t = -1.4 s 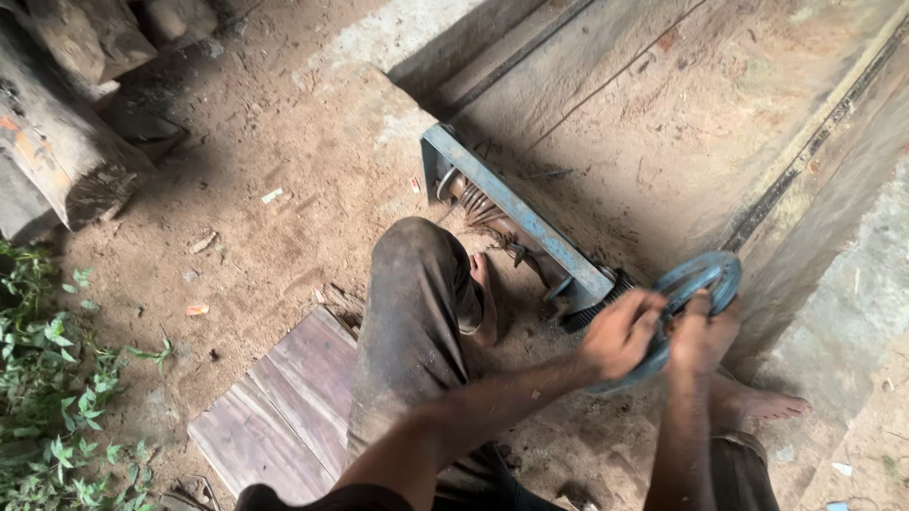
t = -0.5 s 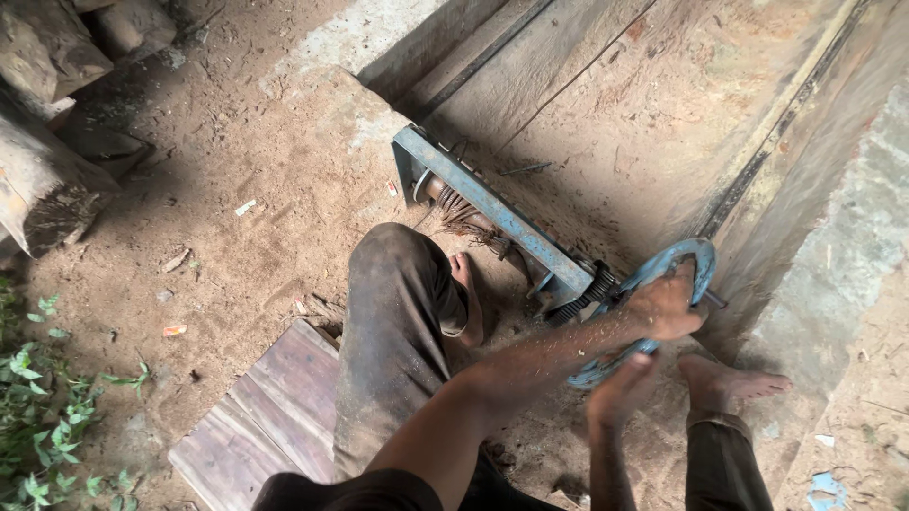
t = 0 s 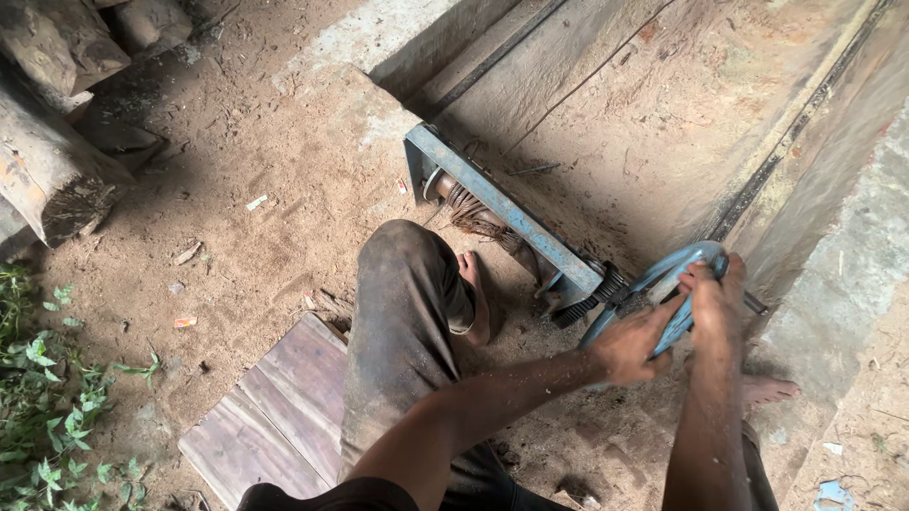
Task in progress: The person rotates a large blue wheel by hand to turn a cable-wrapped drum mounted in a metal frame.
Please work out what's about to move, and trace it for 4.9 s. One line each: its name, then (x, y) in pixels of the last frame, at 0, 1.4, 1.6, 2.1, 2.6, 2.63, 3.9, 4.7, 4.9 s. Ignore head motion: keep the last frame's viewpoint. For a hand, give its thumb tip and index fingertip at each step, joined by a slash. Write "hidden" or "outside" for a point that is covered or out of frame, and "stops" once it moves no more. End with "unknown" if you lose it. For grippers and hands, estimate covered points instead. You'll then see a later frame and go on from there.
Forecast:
left hand: (659, 356)/(676, 293) (698, 310)/(692, 250) (662, 332)/(664, 278) (621, 338)/(637, 318) (723, 288)/(688, 251) (723, 288)/(689, 251) (659, 290)/(661, 279) (642, 356)/(649, 302) (615, 373)/(623, 342)
right hand: (702, 264)/(729, 254) (696, 369)/(679, 355) (724, 302)/(733, 293) (678, 288)/(688, 283) (587, 360)/(626, 343) (589, 360)/(629, 346) (638, 320)/(646, 313) (714, 300)/(712, 289) (693, 251)/(729, 238)

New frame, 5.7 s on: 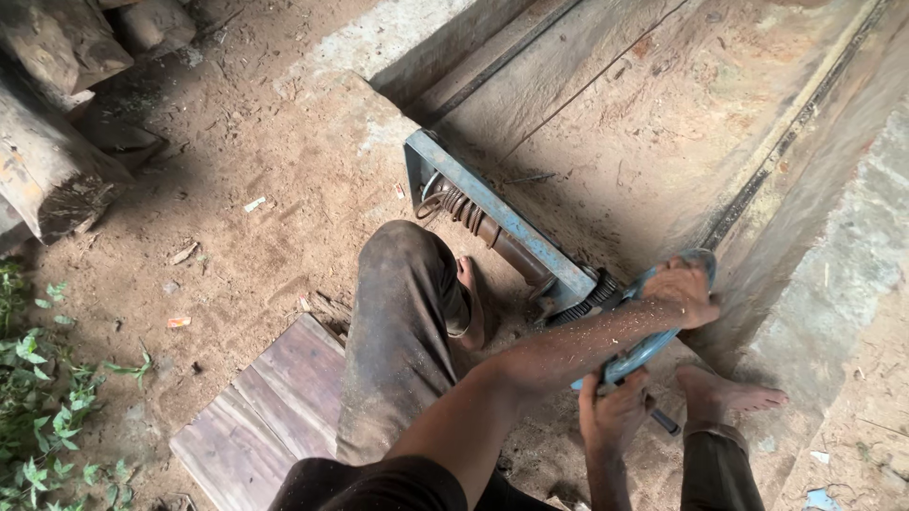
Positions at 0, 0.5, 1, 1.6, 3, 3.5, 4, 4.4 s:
large blue handwheel: (646, 319) (652, 313) (650, 309) (647, 318) (651, 315) (653, 319) (646, 300) (646, 299)
left hand: (722, 302)/(685, 268) (668, 354)/(666, 296) (640, 355)/(638, 339) (733, 302)/(691, 272) (630, 288)/(635, 296) (717, 314)/(690, 281) (631, 352)/(635, 328) (606, 366)/(607, 348)
right hand: (598, 371)/(628, 361) (709, 363)/(687, 350) (692, 281)/(688, 282) (622, 350)/(634, 342) (664, 306)/(693, 306) (615, 360)/(647, 351) (702, 269)/(716, 268) (669, 279)/(697, 281)

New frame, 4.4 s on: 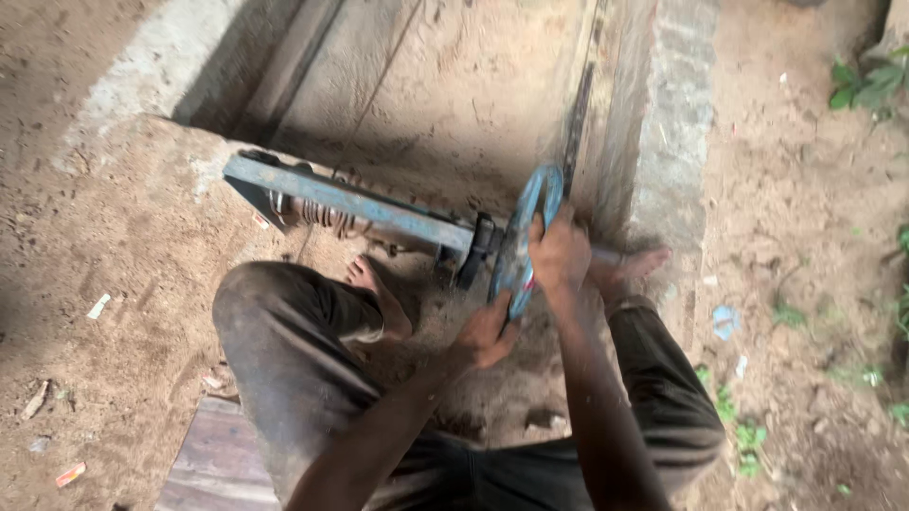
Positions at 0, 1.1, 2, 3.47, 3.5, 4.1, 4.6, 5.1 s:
large blue handwheel: (527, 244) (531, 259) (540, 259) (539, 267) (540, 267) (532, 263) (538, 264) (531, 263)
left hand: (518, 321)/(514, 302) (524, 333)/(509, 281) (589, 237)/(559, 228) (598, 219)/(573, 222) (595, 219)/(575, 227) (547, 322)/(530, 293) (514, 310)/(514, 309) (581, 222)/(545, 201)
right hand: (537, 218)/(562, 210) (545, 209)/(552, 209) (514, 335)/(524, 318) (529, 302)/(529, 297) (529, 304)/(527, 304) (570, 249)/(573, 237) (546, 236)/(568, 221) (512, 309)/(529, 292)

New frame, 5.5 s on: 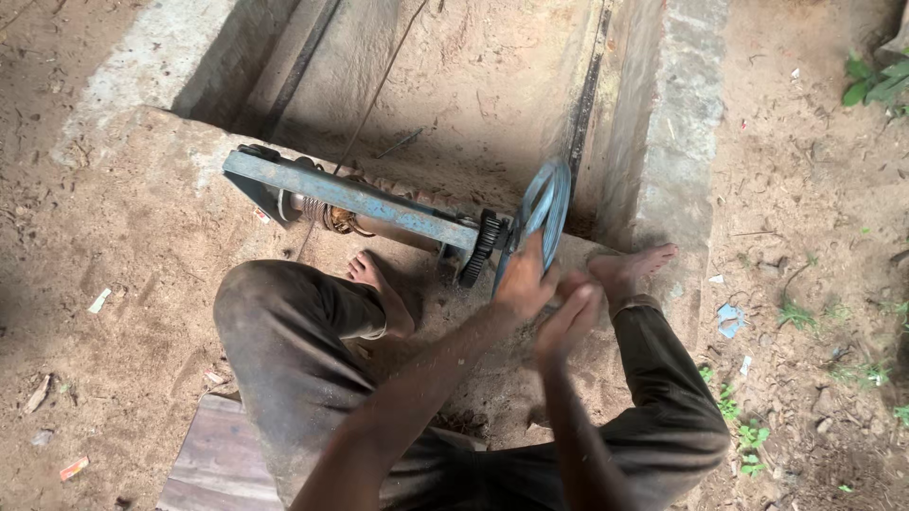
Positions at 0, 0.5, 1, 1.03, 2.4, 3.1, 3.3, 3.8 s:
left hand: (550, 267)/(536, 233) (504, 291)/(508, 280) (576, 203)/(534, 190) (577, 204)/(537, 190) (591, 204)/(539, 178) (528, 312)/(507, 267) (503, 331)/(495, 306) (585, 192)/(559, 217)
right hand: (587, 289)/(571, 278) (539, 210)/(551, 197) (503, 299)/(497, 311) (502, 302)/(497, 314) (506, 308)/(522, 297) (545, 197)/(542, 197) (536, 216)/(539, 210) (501, 313)/(505, 304)

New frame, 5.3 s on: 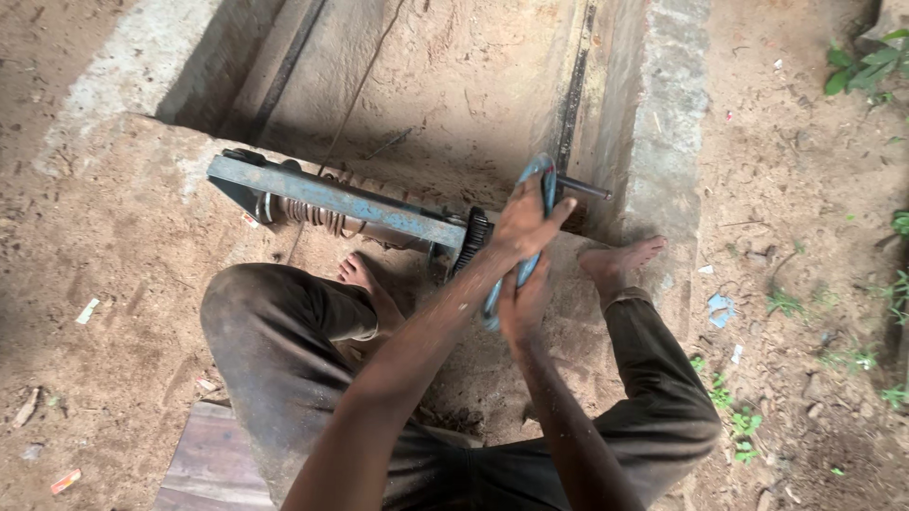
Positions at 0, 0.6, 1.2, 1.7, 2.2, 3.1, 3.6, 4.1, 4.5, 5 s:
left hand: (569, 200)/(530, 175) (535, 259)/(521, 232) (490, 264)/(495, 256) (556, 215)/(534, 204) (510, 322)/(512, 288) (548, 267)/(532, 239) (491, 341)/(493, 327) (569, 199)/(531, 184) (526, 295)/(522, 257) (506, 333)/(516, 311)
right hand: (513, 261)/(529, 242) (576, 261)/(563, 257) (521, 233)/(531, 219) (488, 314)/(498, 309) (532, 180)/(520, 182) (571, 306)/(555, 308) (519, 236)/(545, 206) (485, 319)/(482, 316) (569, 271)/(577, 249) (524, 240)/(542, 229)

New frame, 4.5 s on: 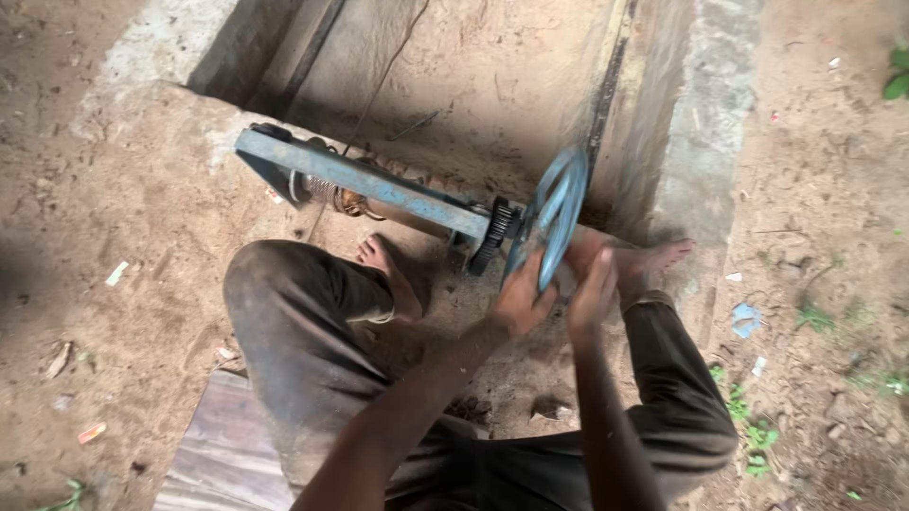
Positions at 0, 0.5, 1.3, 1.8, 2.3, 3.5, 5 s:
left hand: (548, 289)/(546, 251) (525, 327)/(536, 305) (563, 278)/(553, 252) (509, 275)/(515, 274) (600, 200)/(562, 167) (593, 192)/(554, 175) (590, 206)/(563, 194)
right hand: (594, 268)/(604, 246) (549, 234)/(569, 223) (603, 255)/(605, 242) (552, 218)/(597, 182) (509, 317)/(525, 303) (507, 307)/(523, 295) (512, 331)/(542, 296)

